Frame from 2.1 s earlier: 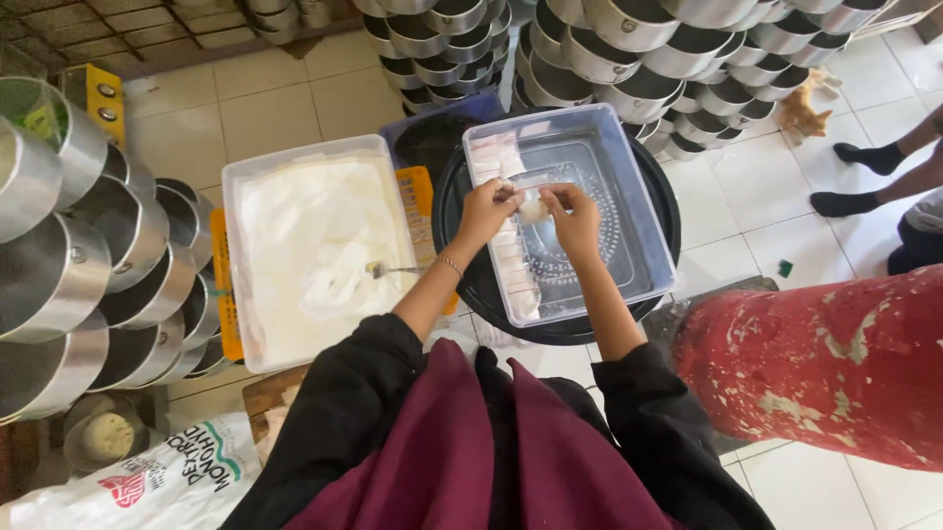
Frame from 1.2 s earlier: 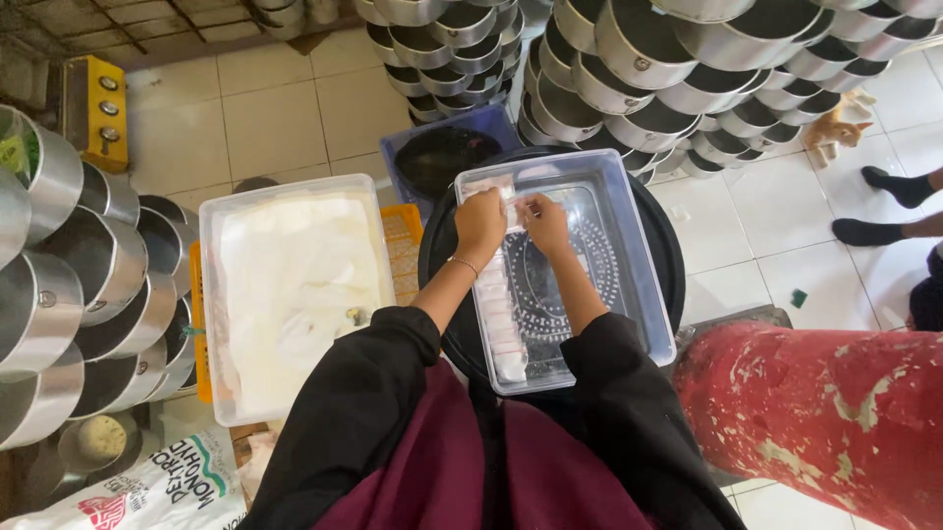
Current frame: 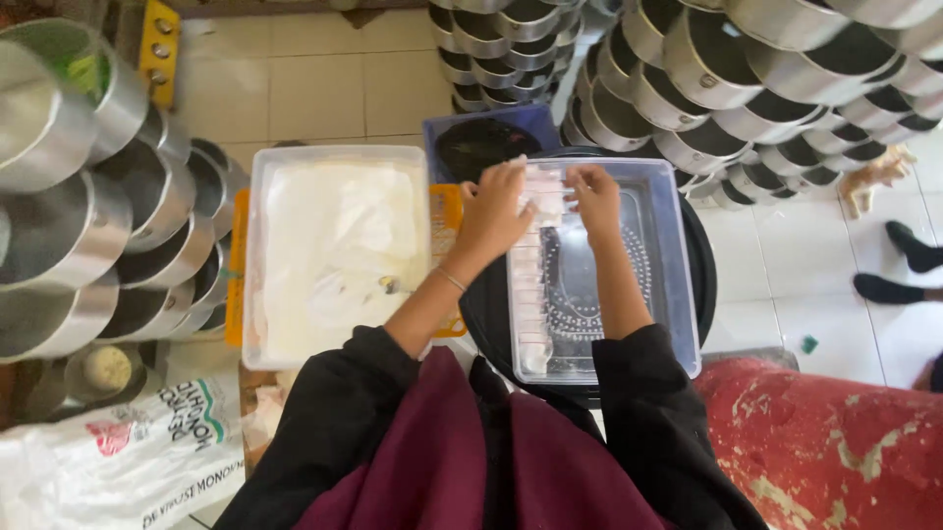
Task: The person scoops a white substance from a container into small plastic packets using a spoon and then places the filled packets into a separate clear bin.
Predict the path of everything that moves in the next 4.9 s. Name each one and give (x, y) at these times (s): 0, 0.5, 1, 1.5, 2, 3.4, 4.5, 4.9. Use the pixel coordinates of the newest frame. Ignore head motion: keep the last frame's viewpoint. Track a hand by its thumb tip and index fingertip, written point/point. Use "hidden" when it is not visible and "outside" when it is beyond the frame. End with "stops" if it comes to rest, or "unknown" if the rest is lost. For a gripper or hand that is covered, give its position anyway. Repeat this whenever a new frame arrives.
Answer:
small clear plastic packet: hidden hidden hidden hidden hidden (192, 439) (355, 280) (365, 279)
left hand: (534, 206)/(525, 166) (288, 217)/(287, 210) (175, 409)/(181, 403) (221, 448)/(227, 444) (241, 418)/(231, 419) (178, 437)/(185, 435) (349, 282)/(347, 276) (361, 272)/(332, 275)
right hand: (570, 173)/(570, 175) (387, 162)/(386, 164) (211, 372)/(215, 374) (238, 413)/(241, 413) (273, 385)/(271, 390) (204, 432)/(207, 427) (372, 274)/(367, 273) (381, 283)/(386, 279)

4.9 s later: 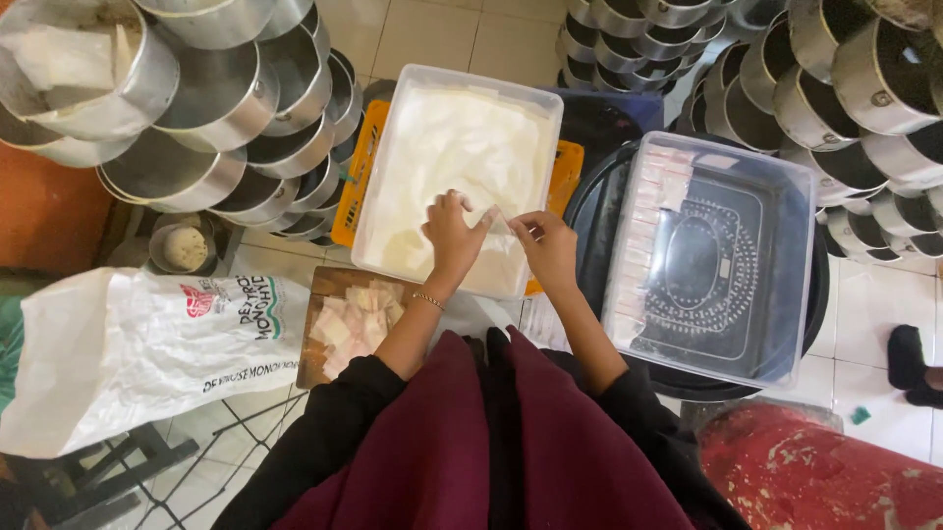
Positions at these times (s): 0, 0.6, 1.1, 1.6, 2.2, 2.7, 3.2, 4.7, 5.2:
left hand: (493, 211)/(466, 206) (500, 216)/(501, 216) (499, 216)/(499, 212) (497, 213)/(500, 213) (496, 218)/(498, 218) (495, 216)/(494, 215) (493, 218)/(494, 217) (496, 224)/(501, 224) (500, 228)/(498, 225)

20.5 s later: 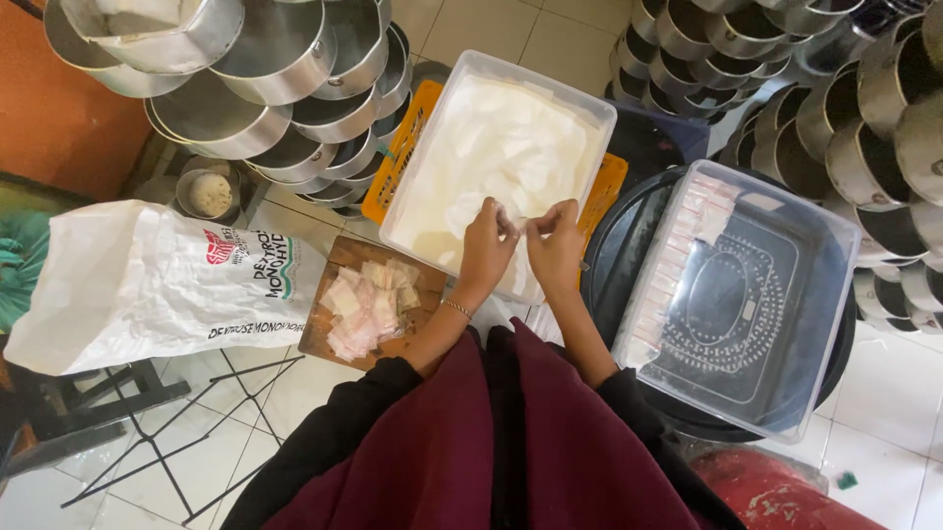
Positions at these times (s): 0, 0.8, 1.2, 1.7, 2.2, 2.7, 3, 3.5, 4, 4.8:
small clear plastic packet: (517, 227) (513, 223) (509, 224) (507, 225) (507, 225) (507, 227) (503, 227) (502, 226) (481, 218) (433, 210)
metal spoon: hidden hidden hidden hidden hidden hidden hidden hidden (543, 240) (495, 213)
left hand: (517, 227)/(502, 216) (522, 245)/(521, 206) (522, 243)/(507, 218) (510, 242)/(508, 212) (510, 244)/(510, 212) (509, 240)/(509, 211) (511, 243)/(505, 211) (510, 240)/(506, 211) (497, 224)/(488, 203) (452, 214)/(436, 191)
right hand: (528, 222)/(549, 215) (523, 220)/(536, 211) (521, 224)/(528, 213) (509, 235)/(511, 234) (512, 232)/(515, 231) (512, 236)/(505, 228) (516, 228)/(507, 221) (508, 226)/(509, 219) (563, 249)/(595, 240) (534, 211)/(521, 212)

